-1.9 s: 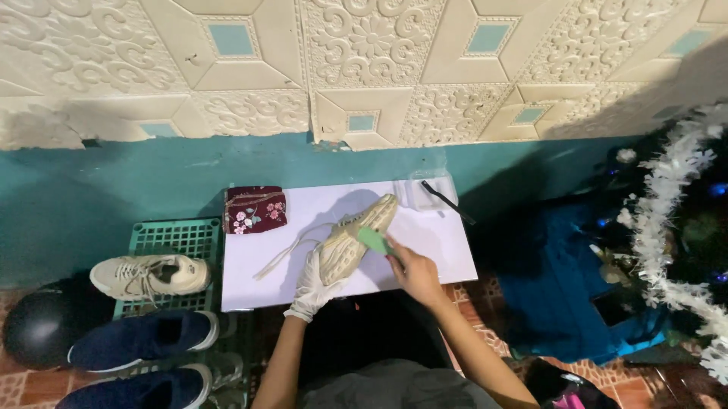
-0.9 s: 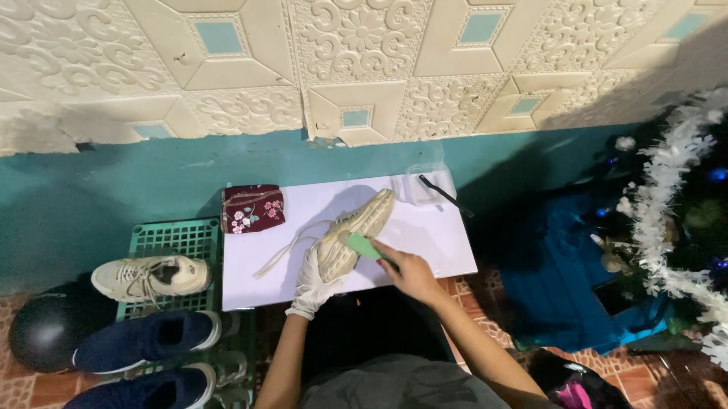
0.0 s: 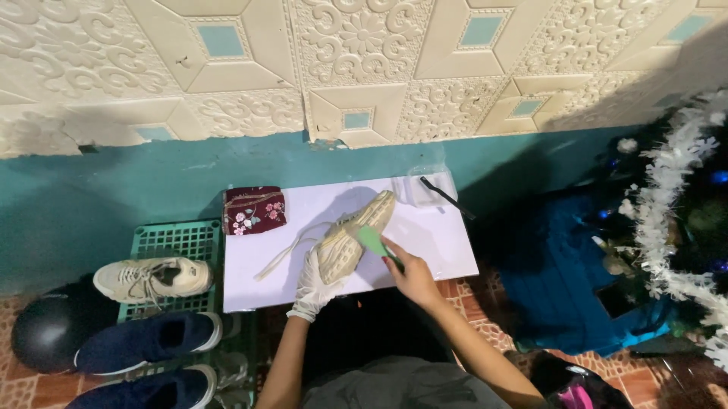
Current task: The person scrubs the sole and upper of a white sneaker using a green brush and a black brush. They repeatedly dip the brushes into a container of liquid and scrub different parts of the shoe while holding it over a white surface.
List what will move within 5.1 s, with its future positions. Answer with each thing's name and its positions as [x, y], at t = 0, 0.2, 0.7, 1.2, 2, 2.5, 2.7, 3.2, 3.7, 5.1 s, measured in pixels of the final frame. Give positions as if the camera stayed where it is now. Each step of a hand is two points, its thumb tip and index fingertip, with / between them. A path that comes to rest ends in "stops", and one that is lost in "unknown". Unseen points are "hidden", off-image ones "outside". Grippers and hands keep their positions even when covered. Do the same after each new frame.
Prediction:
off-white sneaker: [353, 237] [352, 237] [354, 235] [353, 235] [355, 237] [367, 246] [365, 249] [368, 243] [346, 246] [371, 242]
green brush: [374, 243] [375, 244] [363, 260] [358, 257] [361, 261] [377, 266] [397, 242] [378, 257] [393, 243] [386, 258]
left hand: [347, 280]/[321, 239] [349, 278]/[320, 240] [348, 278]/[319, 239] [348, 239]/[329, 224] [351, 281]/[318, 235] [373, 289]/[332, 231] [371, 289]/[329, 230] [377, 291]/[328, 229] [329, 264]/[333, 247] [367, 268]/[391, 255]
right hand: [386, 260]/[381, 238] [388, 261]/[382, 239] [379, 274]/[369, 254] [373, 274]/[369, 256] [381, 274]/[372, 258] [395, 268]/[384, 260] [417, 247]/[408, 238] [397, 264]/[389, 254] [410, 256]/[404, 236] [407, 275]/[403, 256]

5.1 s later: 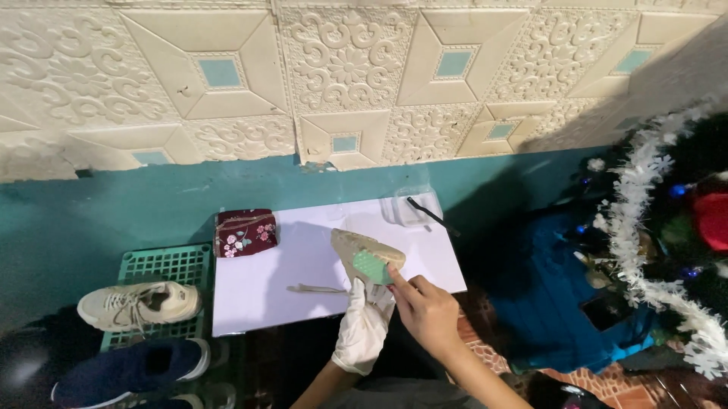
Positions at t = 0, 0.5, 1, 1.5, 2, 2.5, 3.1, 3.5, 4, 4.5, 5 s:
off-white sneaker: [362, 256] [345, 257] [336, 261] [326, 256] [329, 257] [343, 257] [341, 260] [345, 261] [344, 266] [343, 260] [343, 260]
green brush: [375, 269] [370, 268] [370, 262] [353, 278] [370, 263] [373, 265] [416, 213] stops
black brush: [431, 215] [431, 215] [431, 215] [431, 215] [431, 215] [431, 215] [431, 215] [428, 209] [430, 211] [432, 211] [439, 191]
left hand: [358, 280]/[381, 268] [331, 279]/[347, 260] [321, 279]/[341, 262] [312, 277]/[334, 260] [315, 278]/[335, 261] [310, 271]/[324, 259] [323, 295]/[303, 274] [290, 260]/[317, 253] [280, 267]/[308, 253] [293, 281]/[306, 250] [291, 280]/[307, 250]
right hand: [396, 286]/[392, 266] [389, 287]/[387, 264] [389, 279]/[388, 256] [370, 293]/[364, 270] [382, 281]/[382, 261] [389, 282]/[384, 265] [426, 238]/[425, 223] [439, 219]/[438, 211] [444, 222]/[439, 217] [443, 222]/[438, 211] [450, 219]/[451, 199]

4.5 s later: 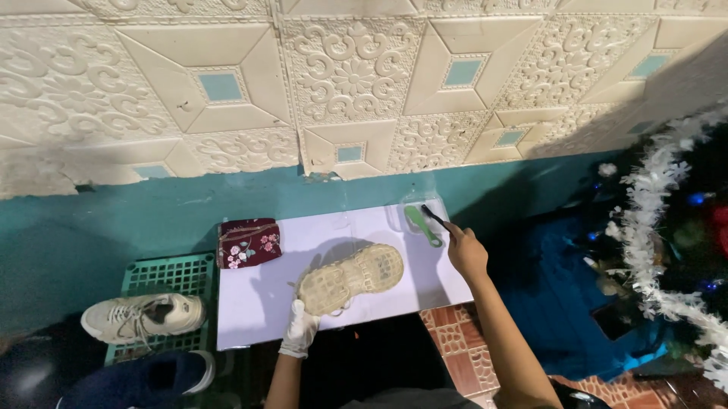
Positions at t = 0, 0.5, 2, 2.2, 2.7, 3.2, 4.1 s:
black brush: [440, 222] [448, 203] [444, 216] [440, 212] [434, 229] [350, 298] [346, 279]
left hand: [299, 303]/[312, 267] [297, 301]/[312, 267] [297, 300]/[317, 263] [296, 300]/[318, 266] [292, 295]/[316, 263] [290, 293]/[314, 264] [289, 288]/[312, 267]
right hand: [452, 233]/[446, 222] [460, 232]/[460, 211] [456, 238]/[457, 219] [452, 239]/[448, 221] [450, 246]/[445, 232] [379, 305]/[371, 302] [370, 293]/[366, 287]

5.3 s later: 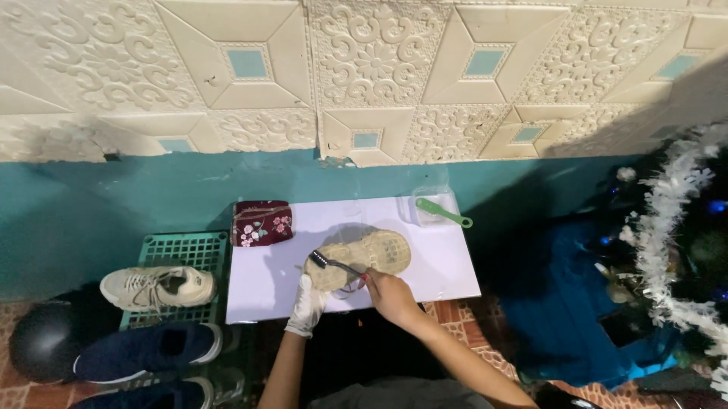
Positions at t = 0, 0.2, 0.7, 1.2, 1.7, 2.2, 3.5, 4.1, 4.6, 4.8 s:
black brush: [341, 267] [341, 270] [335, 281] [345, 272] [436, 223] [435, 221] [344, 258] [329, 279] [343, 275] [359, 260]
right hand: [365, 277]/[364, 283] [359, 279]/[354, 292] [350, 293]/[351, 303] [363, 283]/[368, 292] [448, 231]/[439, 222] [448, 231]/[438, 221] [362, 273]/[353, 269] [349, 289]/[340, 286] [362, 288]/[356, 288] [380, 280]/[371, 277]

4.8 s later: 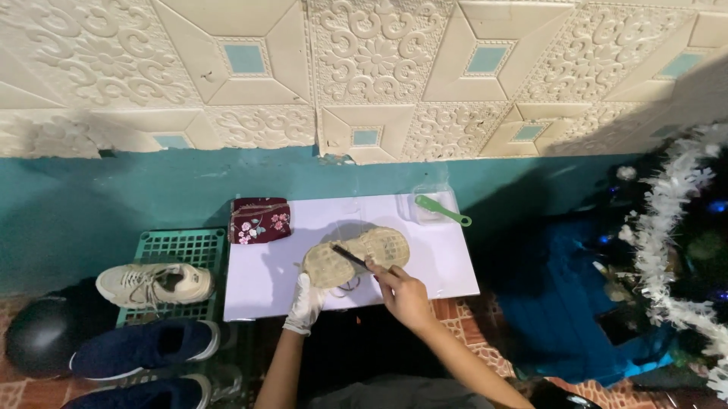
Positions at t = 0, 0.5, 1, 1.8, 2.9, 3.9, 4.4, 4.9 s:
black brush: [358, 261] [361, 278] [349, 292] [375, 281] [375, 257] [376, 263] [390, 261] [385, 275]
left hand: [298, 263]/[320, 246] [314, 273]/[309, 258] [314, 274]/[312, 255] [307, 262]/[320, 254] [298, 260]/[321, 261] [304, 266]/[320, 264] [313, 264]/[322, 254] [308, 268]/[318, 259]
right hand: [380, 281]/[370, 278] [386, 294]/[373, 279] [377, 303]/[361, 293] [398, 295]/[384, 287] [395, 271]/[384, 261] [391, 273]/[379, 263] [404, 279]/[394, 264] [399, 291]/[387, 276]

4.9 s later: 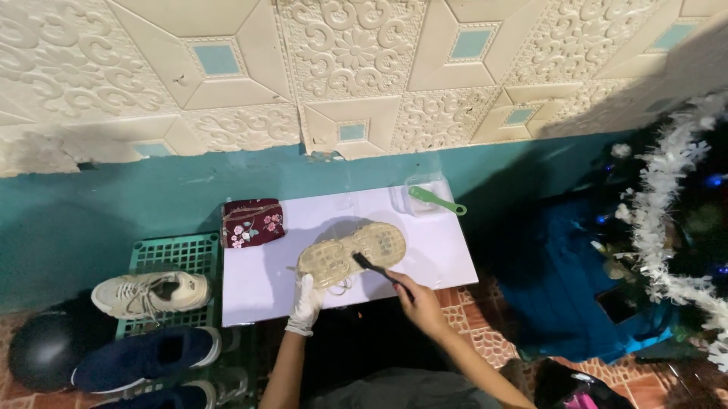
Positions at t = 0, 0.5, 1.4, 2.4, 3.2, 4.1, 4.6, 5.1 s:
black brush: [381, 272] [372, 277] [376, 255] [380, 243] [395, 245] [397, 256] [406, 254] [428, 219]
left hand: [304, 268]/[314, 258] [308, 274]/[316, 255] [301, 257]/[330, 266] [302, 261]/[323, 259] [303, 262]/[322, 256] [299, 259]/[328, 260] [305, 261]/[321, 250] [306, 262]/[315, 245]
right hand: [396, 287]/[384, 272] [387, 296]/[379, 280] [391, 268]/[381, 254] [392, 255]/[382, 245] [413, 261]/[400, 249] [413, 275]/[404, 262] [424, 270]/[411, 257] [439, 238]/[431, 222]

